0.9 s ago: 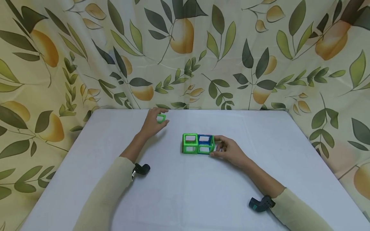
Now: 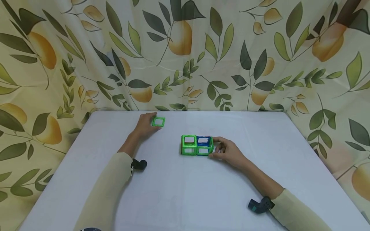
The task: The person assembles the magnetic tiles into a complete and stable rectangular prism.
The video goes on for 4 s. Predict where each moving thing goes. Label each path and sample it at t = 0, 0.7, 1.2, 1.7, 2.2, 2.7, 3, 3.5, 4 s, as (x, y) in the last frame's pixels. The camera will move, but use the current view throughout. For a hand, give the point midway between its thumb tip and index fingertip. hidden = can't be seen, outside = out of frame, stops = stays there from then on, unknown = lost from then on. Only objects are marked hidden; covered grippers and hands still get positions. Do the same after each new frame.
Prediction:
green square magnetic tile: (158, 122) (159, 124) (164, 122) (177, 121) (186, 126) (193, 131) (198, 134) (204, 139) (206, 140)
left hand: (165, 120) (167, 123) (173, 122) (185, 122) (194, 126) (201, 131) (206, 135) (212, 139) (214, 140)

